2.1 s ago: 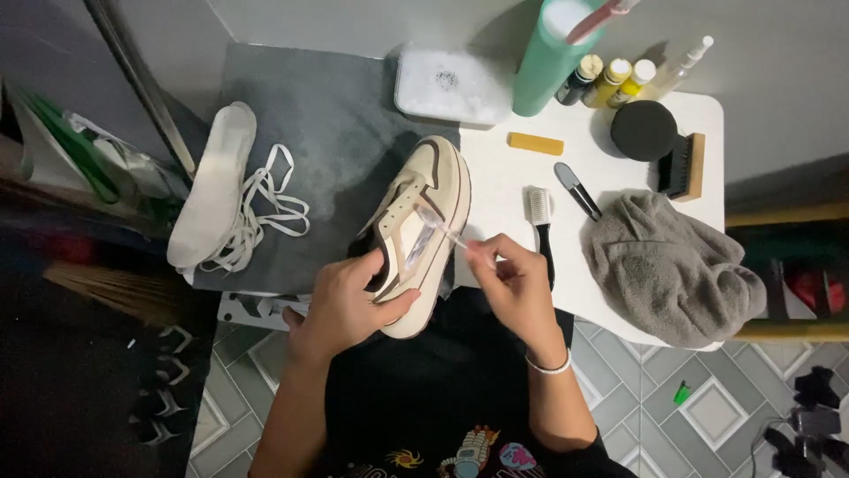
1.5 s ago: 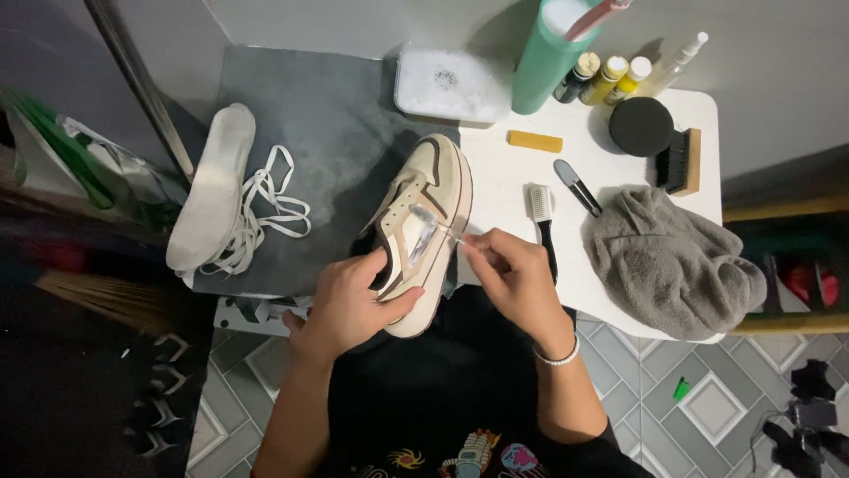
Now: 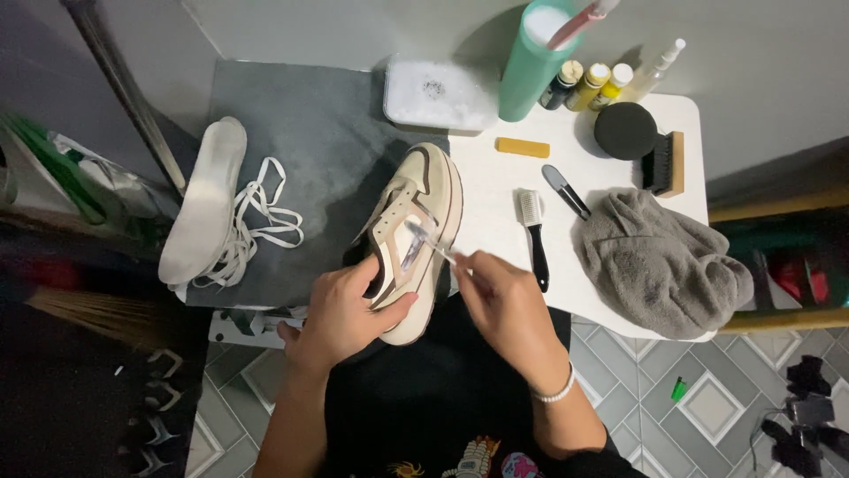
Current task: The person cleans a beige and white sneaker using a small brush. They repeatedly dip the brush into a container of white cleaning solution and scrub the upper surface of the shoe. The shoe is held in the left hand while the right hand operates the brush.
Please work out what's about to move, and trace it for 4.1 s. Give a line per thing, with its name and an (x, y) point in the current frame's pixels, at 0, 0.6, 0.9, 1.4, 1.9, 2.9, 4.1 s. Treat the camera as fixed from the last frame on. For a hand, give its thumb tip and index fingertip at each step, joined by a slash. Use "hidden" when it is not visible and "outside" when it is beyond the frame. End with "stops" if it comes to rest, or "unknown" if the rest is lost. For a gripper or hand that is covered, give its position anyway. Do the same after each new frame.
small clear toothbrush: (446, 252) (444, 249) (432, 272) (447, 265) (441, 280) (451, 265) (431, 274)
right hand: (461, 273)/(455, 276) (449, 260)/(448, 270) (445, 283)/(458, 299) (458, 275)/(459, 284) (451, 290)/(459, 301) (464, 267)/(465, 278) (436, 283)/(446, 295)

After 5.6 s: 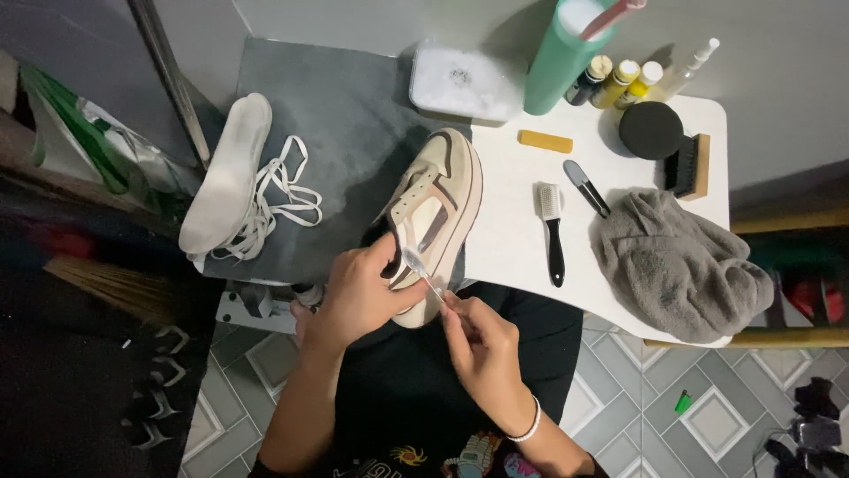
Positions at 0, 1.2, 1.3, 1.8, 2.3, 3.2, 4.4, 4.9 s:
small clear toothbrush: (434, 285) (432, 269) (430, 285) (433, 285) (426, 305) (439, 294) (484, 83) (517, 112)
left hand: (428, 280)/(389, 271) (426, 280)/(388, 271) (420, 279)/(384, 272) (429, 300)/(384, 270) (423, 302)/(395, 258) (420, 297)/(391, 259) stops
right hand: (445, 314)/(444, 317) (443, 288)/(472, 317) (443, 312)/(452, 325) (445, 307)/(456, 320) (432, 315)/(440, 331) (442, 302)/(452, 317) (497, 84)/(482, 93) (523, 130)/(524, 115)

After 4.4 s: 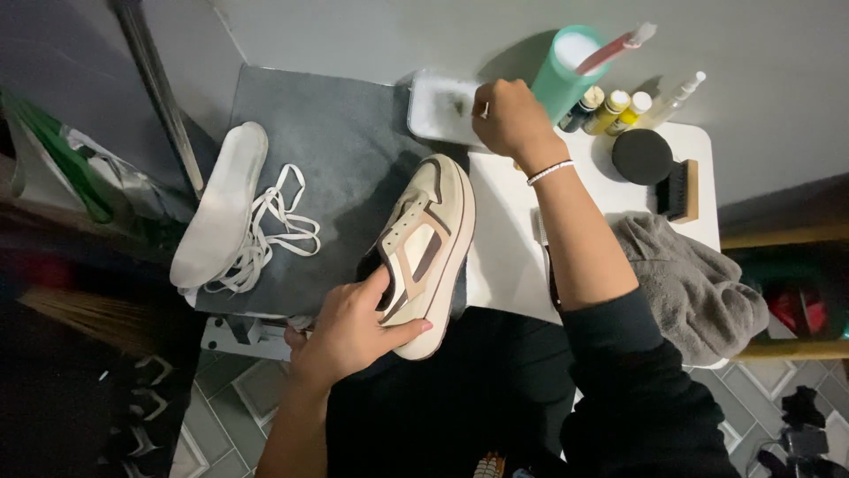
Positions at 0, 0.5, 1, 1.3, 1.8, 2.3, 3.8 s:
small clear toothbrush: (480, 113) (515, 143) (515, 167) (473, 246) (469, 260) (475, 247) (469, 286)
left hand: (424, 326)/(397, 292) (427, 327)/(388, 307) (435, 332)/(395, 305) (428, 332)/(399, 297) (431, 327)/(402, 295) (434, 329)/(396, 316) (434, 328)/(398, 312)
right hand: (493, 114)/(478, 122) (522, 160)/(522, 146) (513, 188)/(519, 178) (488, 253)/(487, 266) (483, 278)/(479, 287) (491, 259)/(489, 275) (489, 293)/(490, 303)

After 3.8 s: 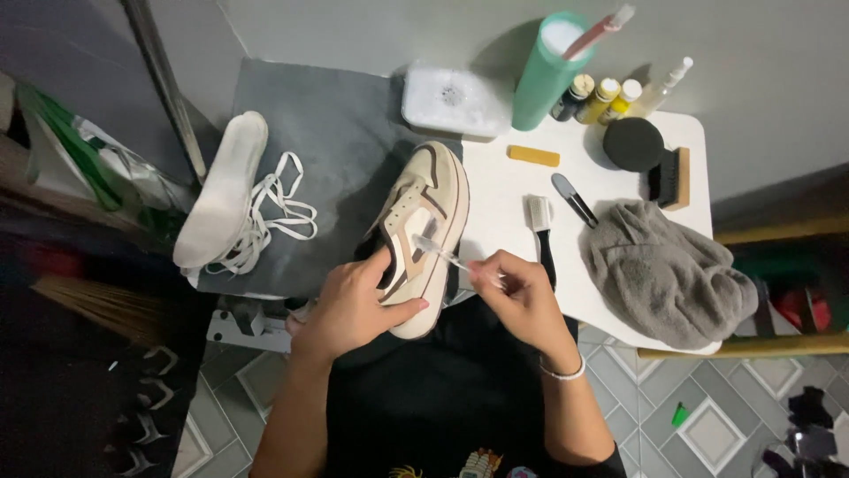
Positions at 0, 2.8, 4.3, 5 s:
beige and white sneaker: (423, 238) (399, 241) (416, 238) (417, 240)
small clear toothbrush: (459, 263) (443, 250) (449, 247) (434, 241)
left hand: (424, 303)/(390, 287) outside (428, 302)/(391, 264) (423, 306)/(381, 253)
right hand: (479, 270)/(479, 280) (453, 261)/(458, 279) (459, 250)/(451, 261) (447, 252)/(450, 262)

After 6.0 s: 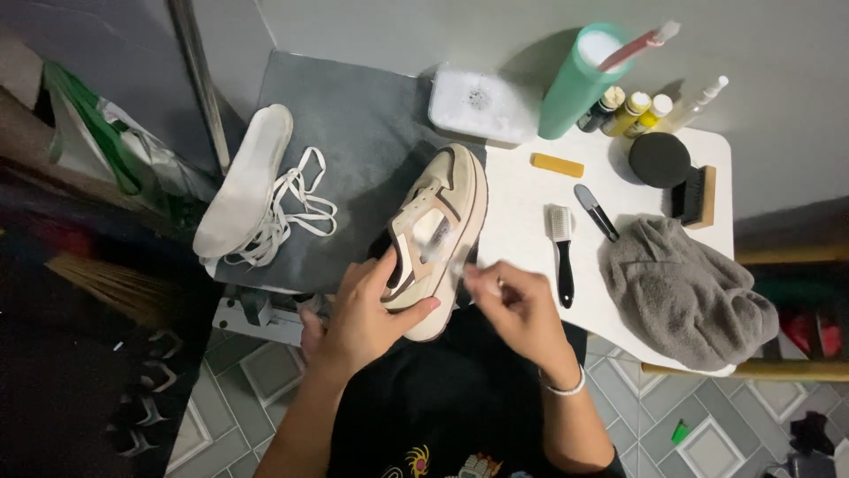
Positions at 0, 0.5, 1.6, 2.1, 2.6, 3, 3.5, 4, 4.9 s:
beige and white sneaker: (438, 242) (441, 246) (415, 245) (422, 245) (431, 242) stops
small clear toothbrush: (466, 270) (469, 263) (457, 270) (476, 258) (460, 275) (467, 273) (447, 296) (457, 278) (481, 244)
left hand: (439, 309)/(405, 246) (435, 303)/(414, 252) (424, 305)/(381, 288) (425, 305)/(394, 293) (432, 305)/(385, 308) (429, 302)/(376, 309) (432, 306)/(379, 311) (427, 303)/(373, 310) (434, 306)/(387, 313)
right hand: (470, 288)/(472, 297) (484, 280)/(479, 290) (464, 284)/(466, 288) (485, 266)/(488, 279) (464, 284)/(465, 293) (480, 285)/(485, 300) (454, 307)/(465, 323) (465, 292)/(472, 301) (493, 254)/(489, 265)

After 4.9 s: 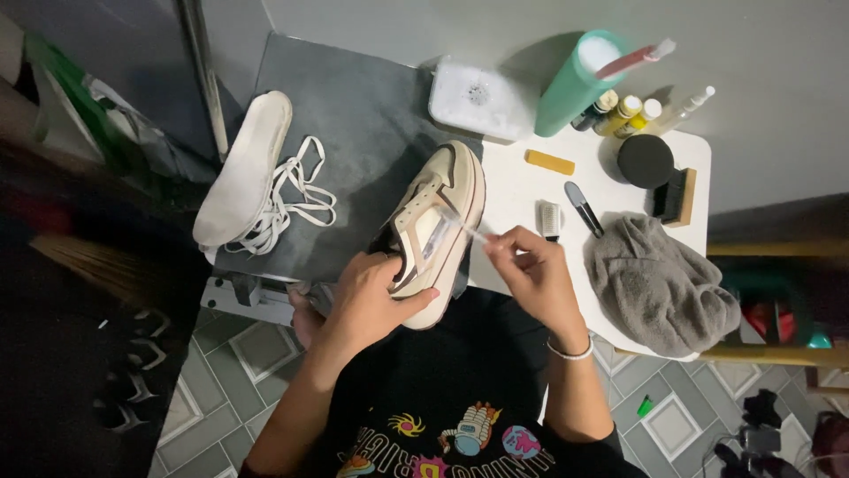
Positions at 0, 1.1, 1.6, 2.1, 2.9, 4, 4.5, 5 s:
small clear toothbrush: (480, 236) (483, 232) (489, 219) (468, 242) (497, 107) (477, 229) (475, 232) (484, 222)
left hand: (432, 293)/(388, 299) (444, 295)/(408, 294) (453, 296)/(422, 277) (448, 296)/(417, 279) (442, 289)/(408, 287) (444, 291)/(410, 282) (444, 293)/(410, 284) (447, 293)/(416, 287)
right hand: (491, 245)/(487, 256) (492, 239)/(488, 252) (503, 229)/(496, 236) (481, 250)/(475, 256) (492, 115)/(492, 111) (491, 242)/(484, 249) (491, 243)/(486, 255) (496, 234)/(492, 241)

